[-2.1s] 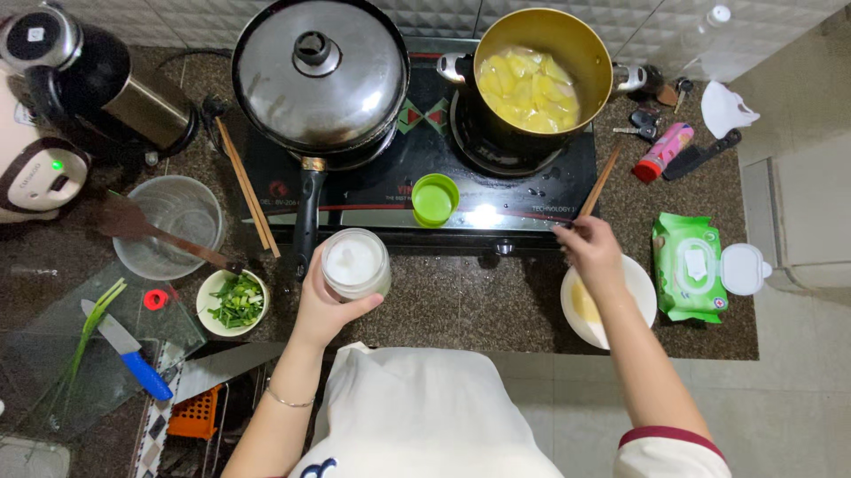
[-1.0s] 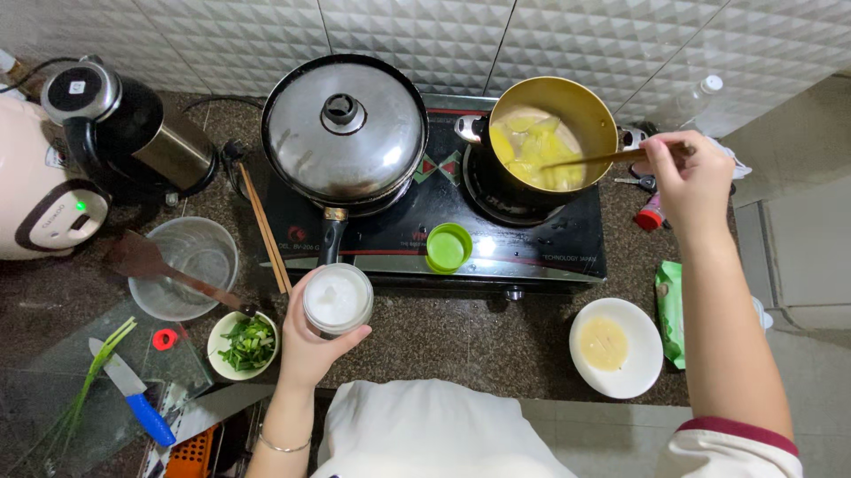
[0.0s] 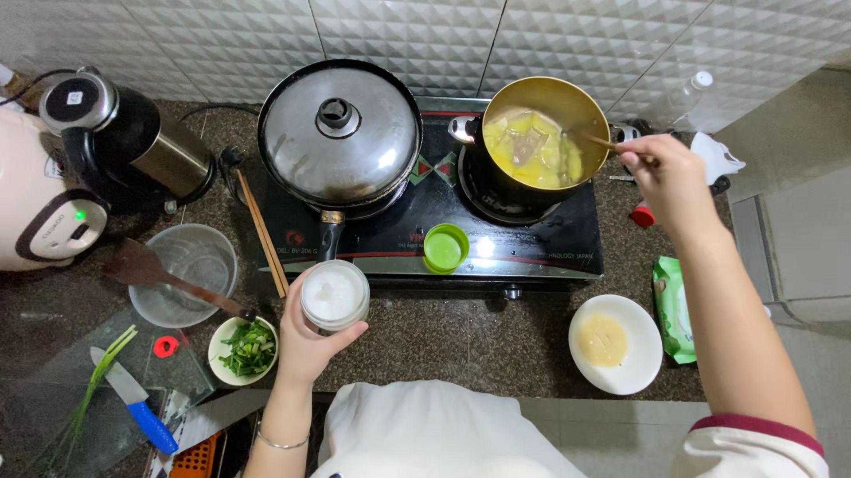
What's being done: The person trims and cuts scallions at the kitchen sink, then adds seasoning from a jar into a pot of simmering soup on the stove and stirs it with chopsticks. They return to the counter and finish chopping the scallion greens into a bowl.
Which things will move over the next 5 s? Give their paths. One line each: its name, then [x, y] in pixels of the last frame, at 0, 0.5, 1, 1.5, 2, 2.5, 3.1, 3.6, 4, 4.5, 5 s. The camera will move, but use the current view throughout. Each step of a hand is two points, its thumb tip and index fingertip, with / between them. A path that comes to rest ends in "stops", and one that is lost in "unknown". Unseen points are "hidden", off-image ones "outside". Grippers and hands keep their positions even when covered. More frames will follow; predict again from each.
pair of wooden chopsticks: [614, 146] [576, 167] [565, 146] [569, 151] [614, 159] [598, 248] [588, 244] stops
glass jar of white seasoning: [334, 297] [330, 299] [326, 298] [328, 297] [338, 295] [377, 289] [451, 293] [454, 297] [454, 290] [465, 275] [466, 255]
small white plastic spoon: hidden hidden hidden hidden hidden hidden [463, 295] [483, 296] [497, 287] [498, 274] [510, 246]
left hand: [365, 329]/[324, 270] [362, 327]/[322, 270] [359, 327]/[316, 272] [360, 327]/[320, 271] [366, 326]/[325, 269] [402, 324]/[369, 257] [462, 330]/[447, 259] [460, 336]/[448, 263] [462, 329]/[447, 257] [471, 312]/[456, 241] [480, 289]/[451, 222]
right hand: [627, 154]/[626, 146] [601, 149]/[593, 152] [583, 159]/[580, 149] [598, 157]/[593, 152] [652, 167]/[643, 162] [567, 286]/[567, 262] [480, 308]/[481, 291] [505, 299]/[518, 298] [525, 286]/[528, 293] [518, 277]/[524, 284] [546, 250]/[543, 254]

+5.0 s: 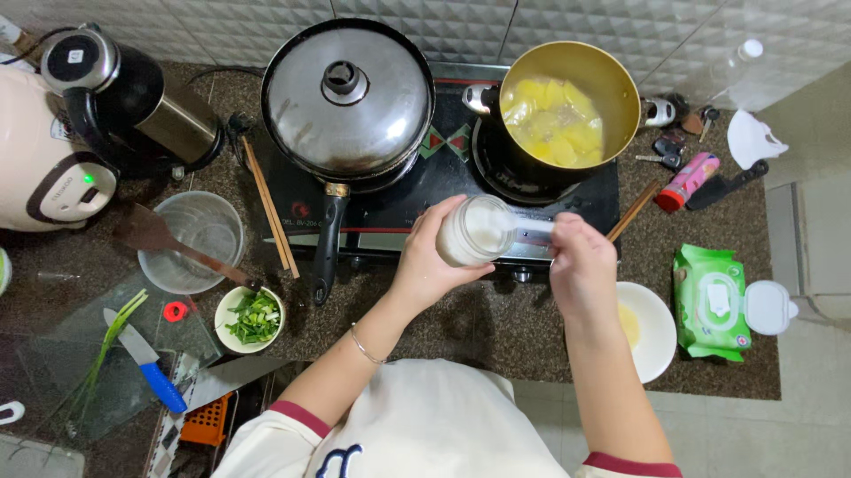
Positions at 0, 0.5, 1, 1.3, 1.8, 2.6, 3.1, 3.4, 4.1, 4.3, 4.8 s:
glass jar of white seasoning: [476, 232] [462, 227] [459, 242] [462, 240] [460, 227] [461, 229] [456, 250] [424, 284] [342, 300] [335, 306] [244, 354]
small white plastic spoon: [524, 224] [643, 84] [637, 106] [502, 236] [515, 226] [659, 86] [511, 236] [445, 273] hidden hidden hidden
green plastic jar lid: [456, 216] [456, 216] [456, 216] [456, 216] [456, 216] [456, 216] [456, 216] [456, 216] [434, 215] [344, 276] [249, 332]
left hand: [490, 269]/[462, 197] [479, 264]/[446, 196] [473, 281]/[445, 208] [472, 274]/[449, 204] [475, 264]/[442, 195] [477, 264]/[445, 199] [472, 284]/[440, 218] [445, 316]/[410, 252] [372, 332]/[325, 273] [367, 324]/[327, 266] [276, 358]/[228, 320]
right hand: [563, 230]/[560, 234] [674, 101]/[666, 124] [665, 130]/[668, 142] [526, 245]/[540, 248] [545, 229]/[552, 238] [680, 106]/[682, 125] [541, 233]/[554, 233] [459, 272]/[454, 257] [435, 233]/[456, 194] [361, 298]/[371, 244] [253, 365]/[256, 305]

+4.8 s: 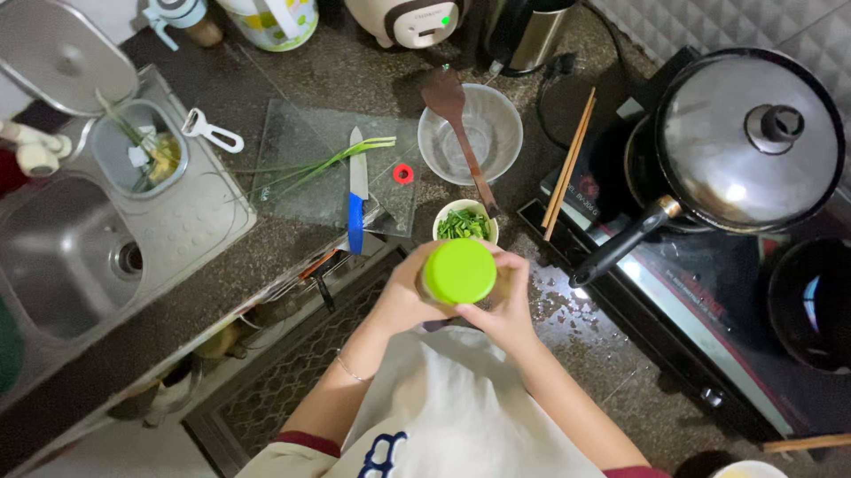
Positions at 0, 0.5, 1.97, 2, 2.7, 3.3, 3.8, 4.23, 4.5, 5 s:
glass jar of white seasoning: [445, 285] [445, 284] [337, 80] stops
green plastic jar lid: [460, 271] [465, 271] [325, 58] stops
seasoning jar with light blue flip lid: [186, 16] [186, 16] [186, 16] [186, 16] [186, 16] [174, 63] [260, 152] [343, 154] [393, 174] [403, 186]
steel pan lid with black knob: [754, 141] [754, 141] [754, 141] [754, 141] [754, 141] [754, 141] [752, 166] [810, 139] [807, 150] [798, 168]
left hand: [463, 308]/[449, 245] [461, 305]/[453, 247] [338, 99]/[308, 61] [331, 101]/[306, 65] [176, 18]/[187, 28] [115, 75]/[153, 72] [186, 148]/[217, 151] [276, 151]/[296, 161] [330, 160]/[349, 171] [345, 170]/[366, 179]
right hand: [454, 305]/[492, 260] [441, 299]/[498, 250] [610, 275]/[613, 287] [609, 273]/[614, 286] [631, 281]/[628, 286] [800, 228]/[824, 216] [755, 174]/[804, 175] [817, 162]/outside [778, 193]/[847, 178] [761, 208]/[817, 191]

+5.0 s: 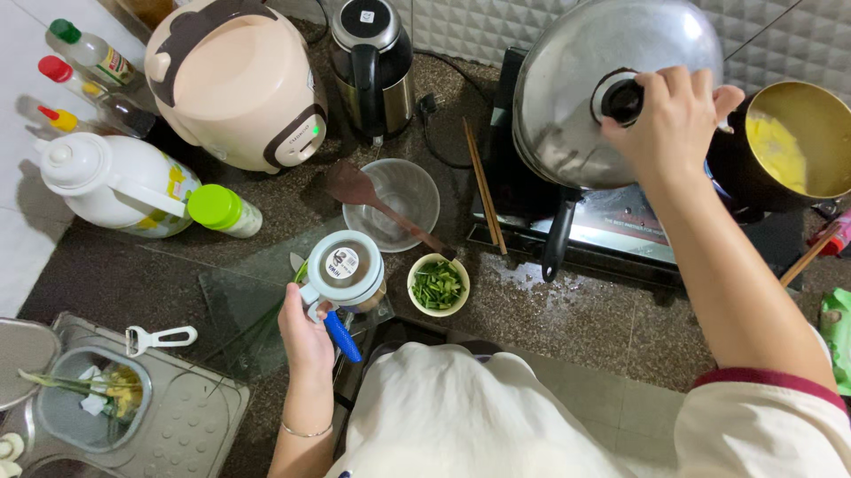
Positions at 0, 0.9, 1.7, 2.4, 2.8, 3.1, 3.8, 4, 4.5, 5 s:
seasoning jar with light blue flip lid: [347, 272] [321, 287] [373, 251] [474, 304] [597, 352] [670, 384] [739, 290] [746, 275] [722, 229] [703, 224]
steel pan lid with black knob: [618, 93] [585, 103] stops
small light blue spoon: hidden hidden hidden [477, 297] [591, 344] [634, 363] [669, 306] [685, 294] [837, 187] [843, 157]
left hand: [289, 289]/[311, 284] [262, 316]/[290, 313] [316, 258]/[335, 256] [427, 288]/[431, 289] [528, 326]/[530, 336] [598, 356]/[575, 360] [658, 275]/[633, 288] [663, 262]/[642, 279] [632, 233]/[632, 254] [613, 234]/[620, 250]
right hand: [618, 127]/[643, 96] [590, 99]/[615, 78] [544, 246]/[529, 259] [514, 317]/[507, 333] [622, 376]/[630, 352] [656, 380]/[667, 374] [697, 325]/[689, 320] [715, 308]/[703, 305] outside outside

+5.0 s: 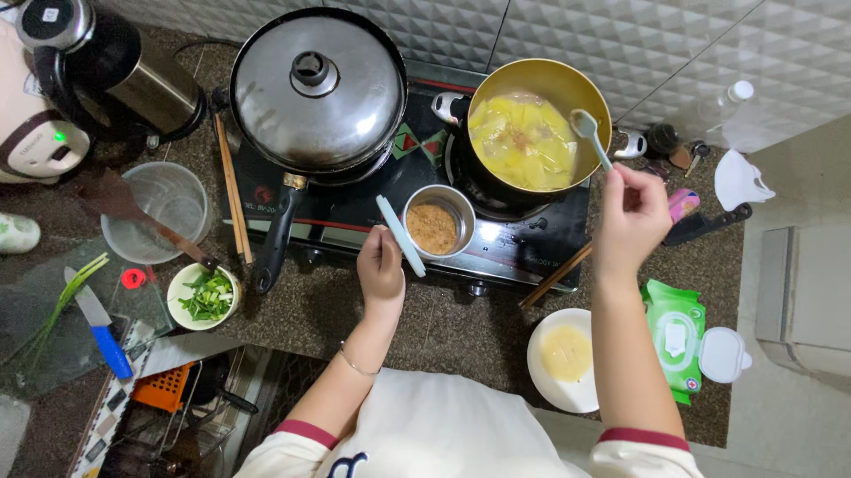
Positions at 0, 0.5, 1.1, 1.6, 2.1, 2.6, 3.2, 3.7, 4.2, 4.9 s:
seasoning jar with light blue flip lid: [437, 222] [447, 232] [442, 226] [435, 221] [441, 225] [447, 234] [435, 226] [428, 237] [335, 267] outside
small light blue spoon: [594, 139] [467, 244] [464, 236] [626, 115] [527, 197] [457, 261] [567, 160] hidden hidden hidden
left hand: [386, 232]/[398, 249] [404, 240]/[405, 259] [396, 237]/[402, 255] [384, 233]/[397, 251] [392, 234]/[402, 251] [403, 243]/[408, 262] [384, 237]/[397, 252] [380, 247]/[387, 261] [303, 304]/[302, 299] outside
right hand: [614, 171]/[615, 170] [468, 249]/[471, 245] [494, 239]/[490, 239] [613, 162]/[618, 171] [562, 215]/[564, 216] [469, 269]/[470, 266] [592, 191]/[593, 190] [503, 233]/[507, 236] [350, 280]/[331, 247] [319, 270]/[320, 268]

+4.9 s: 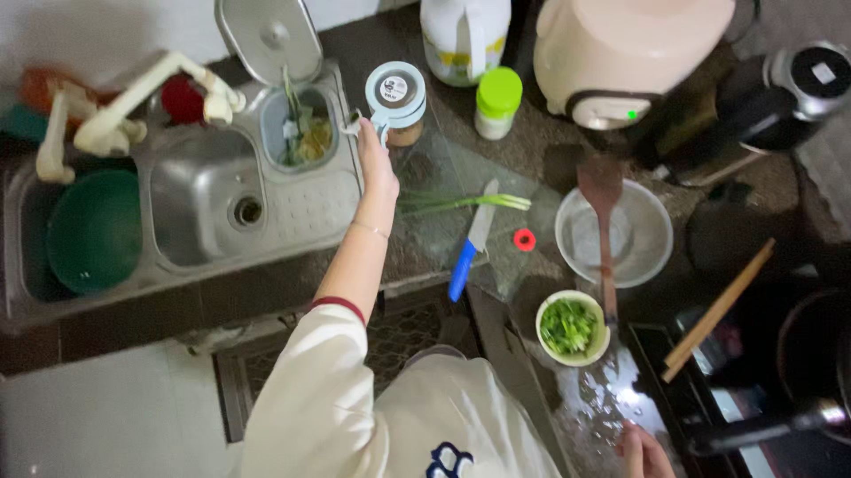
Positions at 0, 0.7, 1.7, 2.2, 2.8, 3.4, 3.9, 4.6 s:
left hand: [358, 108]/[374, 103] [385, 135]/[382, 126] outside outside [658, 463]/[667, 449] [636, 450]/[644, 437] [646, 465]/[656, 454] [634, 453]/[644, 441]
right hand: [632, 420]/[625, 410] [603, 476]/[595, 464] outside outside outside outside outside outside

